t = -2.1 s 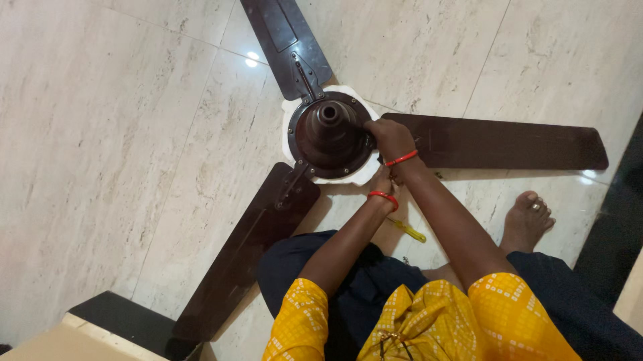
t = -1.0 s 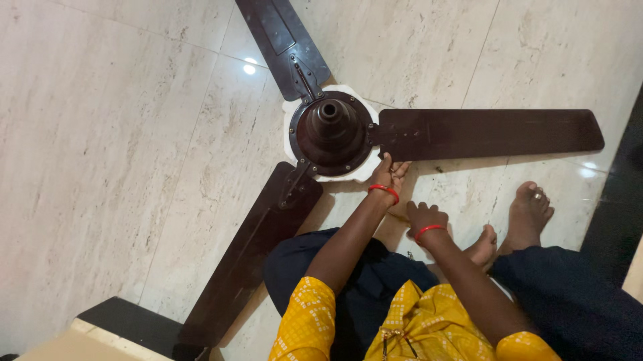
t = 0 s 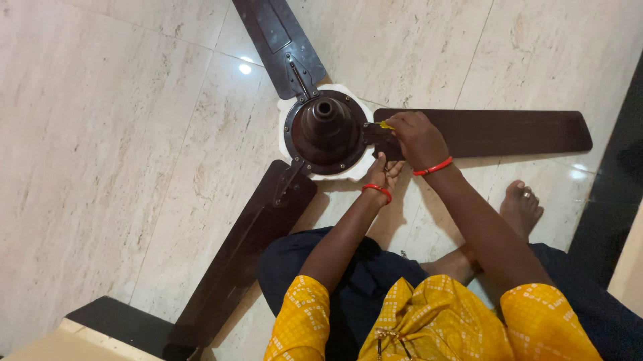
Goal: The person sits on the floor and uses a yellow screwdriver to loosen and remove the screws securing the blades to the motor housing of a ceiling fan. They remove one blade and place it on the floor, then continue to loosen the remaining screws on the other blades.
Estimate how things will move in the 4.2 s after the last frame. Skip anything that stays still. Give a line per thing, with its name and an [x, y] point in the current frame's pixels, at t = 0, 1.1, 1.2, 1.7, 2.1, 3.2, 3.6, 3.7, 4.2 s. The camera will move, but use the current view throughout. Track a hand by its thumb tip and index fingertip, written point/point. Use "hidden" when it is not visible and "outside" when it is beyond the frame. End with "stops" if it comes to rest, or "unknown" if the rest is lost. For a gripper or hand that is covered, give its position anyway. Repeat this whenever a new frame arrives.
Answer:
yellow screwdriver: [385, 125] [377, 122] [375, 122] [365, 122] [362, 120] [366, 117] [369, 116] [371, 118] hidden
dark brown fan blade: [482, 132] [482, 132] [482, 132] [480, 131] [479, 128] [485, 127] [503, 126] stops
right hand: [394, 132]/[389, 122] [387, 125]/[378, 118] [385, 124]/[377, 117] [361, 118]/[371, 109] [367, 115]/[353, 95] [364, 108]/[375, 101] [361, 113]/[361, 104] [360, 120]/[356, 109] [361, 116]/[365, 105]

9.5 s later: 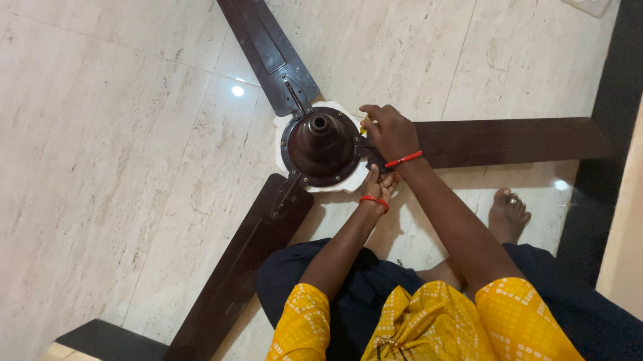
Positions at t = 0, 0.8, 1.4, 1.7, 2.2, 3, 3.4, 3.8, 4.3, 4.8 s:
yellow screwdriver: [364, 128] [358, 125] [363, 127] [363, 133] [357, 137] [359, 130] [368, 129] [379, 128] [393, 126] [428, 178]
right hand: [363, 123]/[363, 107] [352, 128]/[354, 108] [361, 127]/[357, 115] [357, 125]/[360, 113] [350, 140]/[347, 129] [358, 132]/[349, 122] [352, 134]/[350, 129] [352, 145]/[353, 136] [407, 126]/[413, 115] [425, 184]/[430, 178]

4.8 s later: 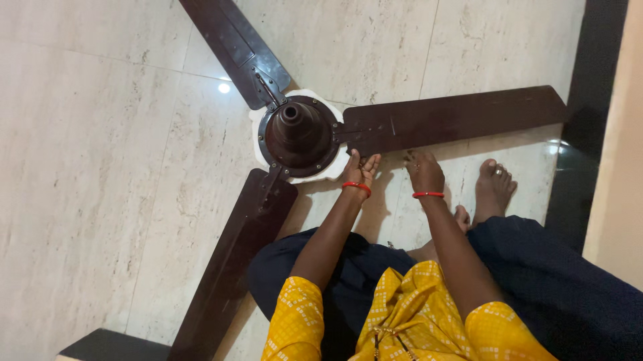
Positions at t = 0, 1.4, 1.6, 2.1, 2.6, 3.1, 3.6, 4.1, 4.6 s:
yellow screwdriver: [410, 156] [389, 152] [391, 145] [384, 155] [386, 151] [384, 152] [386, 154] [388, 154] [407, 160]
dark brown fan blade: [452, 117] [455, 124] [456, 122] [450, 127] [458, 128] [458, 127] [456, 130] [455, 129] [451, 123]
left hand: [353, 150]/[362, 151] [359, 154]/[363, 149] [360, 155]/[365, 148] [358, 158]/[365, 155] [338, 170]/[337, 164] [370, 201]/[365, 175] [371, 201]/[364, 170] [373, 198]/[365, 168] [361, 173]/[356, 163]
right hand: [407, 162]/[411, 156] [337, 136]/[335, 133] [340, 137]/[337, 134] [332, 142]/[342, 135] [338, 142]/[339, 137] [335, 139]/[345, 136] [334, 144]/[344, 141] [334, 142]/[345, 140] [393, 142]/[396, 145]

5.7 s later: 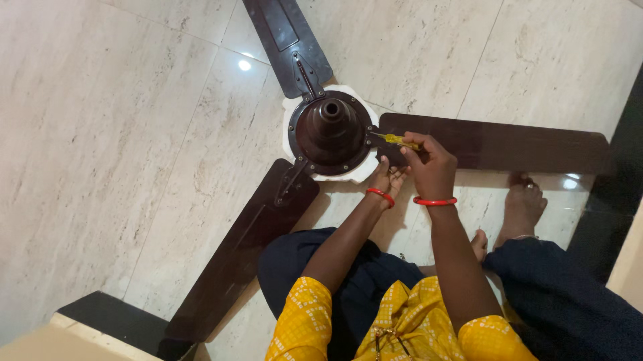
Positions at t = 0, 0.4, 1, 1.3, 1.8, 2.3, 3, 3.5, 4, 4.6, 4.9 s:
yellow screwdriver: [396, 139] [389, 143] [371, 138] [371, 137] [372, 135] [371, 137] [373, 137] [371, 137] [373, 136] [376, 129] [372, 136]
right hand: [402, 148]/[406, 137] [394, 146]/[396, 137] [367, 132]/[378, 122] [365, 135]/[363, 117] [375, 129]/[375, 117] [369, 132]/[375, 123] [376, 134]/[373, 120] [374, 130]/[373, 119] [375, 131]/[375, 122] [366, 133]/[376, 124] [373, 133]/[369, 120]

